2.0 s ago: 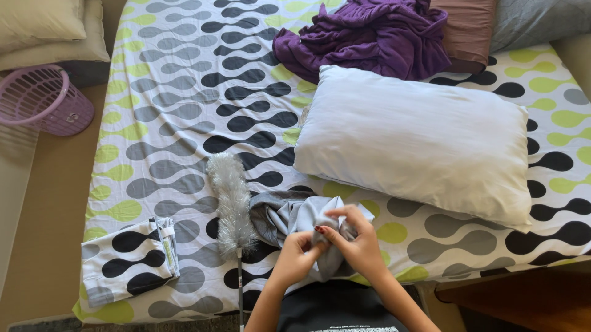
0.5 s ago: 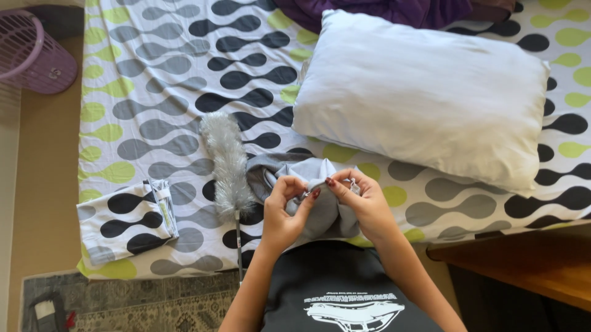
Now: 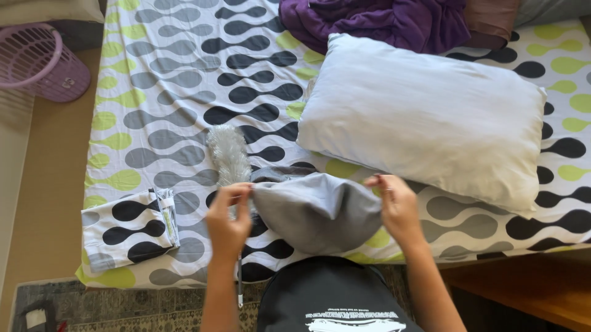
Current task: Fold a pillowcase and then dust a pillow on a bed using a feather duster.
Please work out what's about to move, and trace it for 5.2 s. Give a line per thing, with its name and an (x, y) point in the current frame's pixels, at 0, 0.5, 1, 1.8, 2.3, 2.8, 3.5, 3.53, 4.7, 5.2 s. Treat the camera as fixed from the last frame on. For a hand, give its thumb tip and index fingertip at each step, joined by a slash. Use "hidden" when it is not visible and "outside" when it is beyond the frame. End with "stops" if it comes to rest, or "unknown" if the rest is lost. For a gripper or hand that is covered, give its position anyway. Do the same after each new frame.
grey pillowcase: (316, 210) (330, 206) (332, 211) (311, 135) (293, 188) (275, 114) (265, 100) (255, 97) (289, 190) (200, 90)
left hand: (247, 191)/(246, 190) (212, 177)/(210, 176) (250, 250)/(245, 230) (254, 168)/(257, 160) (230, 201)/(230, 203) (251, 266)/(245, 267) (216, 206)/(194, 186) (226, 226)/(213, 213) (244, 271)/(242, 269) outside
right hand: (381, 179)/(370, 182) (466, 174)/(455, 182) (436, 214)/(444, 198) (407, 131)/(394, 115) (373, 189)/(354, 176) (356, 240)/(353, 241) (356, 155)/(343, 141) (355, 178)/(343, 166) (356, 225)/(352, 227) (446, 8)/outside

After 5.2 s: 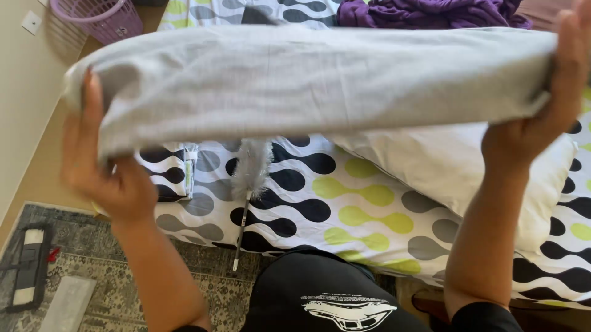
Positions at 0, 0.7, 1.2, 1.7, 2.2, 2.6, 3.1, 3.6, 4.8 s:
grey pillowcase: (309, 83) (293, 178) (290, 171) (289, 153) (295, 170) (293, 182) (292, 178) (286, 179) (282, 184)
left hand: (101, 124)/(98, 85) (199, 267)/(192, 286) (223, 211)/(224, 210) (204, 137)/(206, 137) (229, 142)/(229, 133) (226, 152)/(222, 147) (224, 145)/(224, 140) (203, 167)/(207, 160) (190, 210)/(199, 195)
right hand: (526, 70)/(547, 18) (392, 267)/(393, 264) (373, 224)/(370, 222) (367, 129)/(365, 126) (341, 115)/(342, 115) (334, 142)/(334, 137) (338, 153)/(323, 141) (326, 150)/(322, 146) (315, 161)/(315, 156)

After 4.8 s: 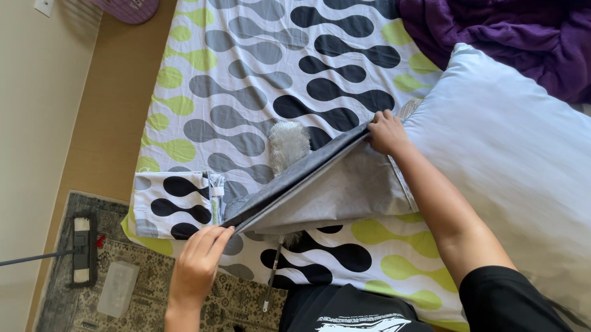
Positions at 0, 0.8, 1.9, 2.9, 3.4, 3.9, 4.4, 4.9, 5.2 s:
grey pillowcase: (328, 186) (315, 190) (318, 188) (332, 218) (340, 186) (322, 203) (327, 196) (327, 191) (326, 186)
left hand: (219, 243)/(228, 226) (205, 232)/(213, 215) (183, 191)/(180, 180) (133, 160)/(138, 152) (124, 207)/(130, 203) (240, 257)/(241, 249) (258, 233)/(253, 236) (254, 236)/(252, 234) (251, 235)/(230, 238)
right hand: (369, 141)/(369, 133) (375, 124)/(367, 125) (429, 117)/(427, 114) (569, 141)/(562, 132) (561, 206)/(559, 200) (406, 279)/(405, 274) (406, 268)/(405, 263) (402, 252)/(406, 250) (411, 255)/(412, 249)

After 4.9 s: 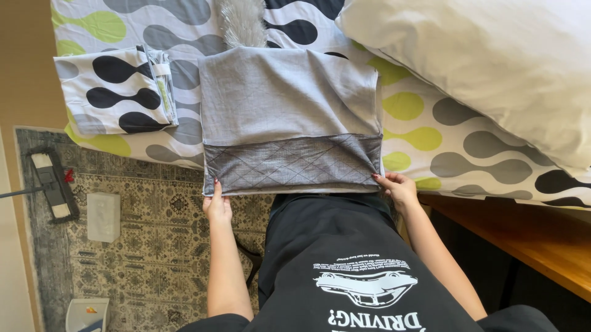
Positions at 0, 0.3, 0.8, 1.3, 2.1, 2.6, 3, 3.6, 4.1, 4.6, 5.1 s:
grey pillowcase: (292, 123) (289, 117) (284, 116) (306, 121) (324, 123) (304, 111) (301, 110) (311, 113) (448, 37) (402, 110) (329, 101)
left hand: (217, 183)/(215, 181) (214, 182)/(190, 189) (373, 105)/(390, 98) (373, 57)/(371, 55) (372, 7)/(362, 12) outside outside outside outside outside outside
right hand: (377, 177)/(382, 176) (386, 178)/(387, 173) (372, 179)/(376, 176) (372, 185)/(378, 180) (397, 175)/(398, 169) (395, 141)/(405, 130) (401, 136)/(408, 130) (415, 145)/(417, 141) outside outside outside

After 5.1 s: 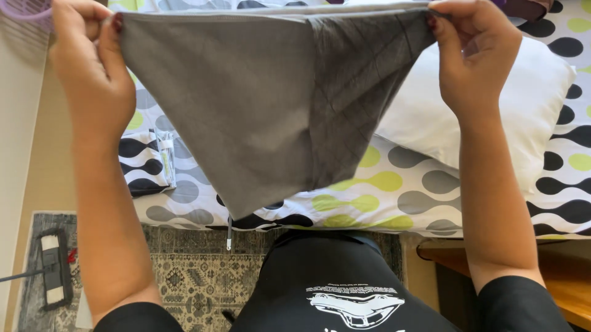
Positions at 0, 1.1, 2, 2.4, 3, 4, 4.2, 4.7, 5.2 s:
grey pillowcase: (272, 101) (298, 192) (292, 177) (302, 183) (305, 175) (288, 176) (285, 173) (266, 109) (284, 171)
left hand: (107, 30)/(105, 32) (236, 270)/(236, 265) (253, 187)/(238, 177) (260, 198)/(244, 192) (261, 176)/(254, 174) (261, 199)/(259, 190) (250, 207)/(245, 198) (203, 125)/(193, 120) (243, 227)/(241, 215)
right hand: (440, 18)/(439, 13) (379, 241)/(373, 238) (336, 156)/(334, 151) (279, 169)/(278, 165) (263, 182)/(260, 176) (280, 173)/(283, 158) (305, 153)/(309, 141) (317, 64)/(329, 61) (344, 190)/(337, 180)

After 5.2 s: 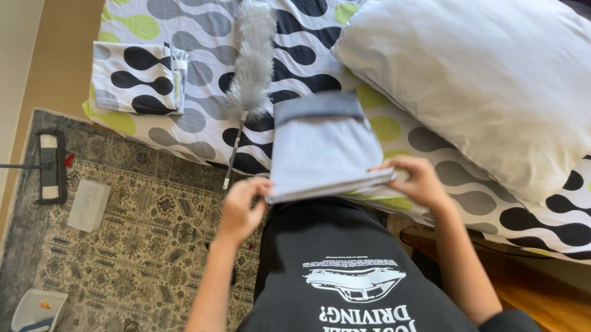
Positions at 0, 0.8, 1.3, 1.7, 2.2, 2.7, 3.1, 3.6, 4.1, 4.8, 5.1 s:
grey pillowcase: (323, 149) (325, 167) (327, 178) (327, 175) (330, 112) (330, 159) (331, 162) (335, 166) (332, 174) (329, 187) (334, 191)
left hand: (267, 199)/(269, 186) (286, 203)/(286, 197) (286, 169)/(280, 165) (297, 174)/(297, 174) (268, 118)/(271, 116) (293, 179)/(293, 173) (294, 166)/(290, 170) (301, 174)/(295, 169) (300, 177)/(285, 180) (290, 177)/(286, 186) (302, 192)/(299, 197)
right hand: (381, 184)/(377, 172) (370, 211)/(370, 202) (363, 170)/(374, 167) (362, 171)/(358, 172) (392, 111)/(390, 106) (367, 174)/(367, 176) (371, 164)/(367, 165) (371, 169)/(376, 168) (370, 180)/(379, 180) (370, 193)/(370, 201) (372, 197)/(377, 202)

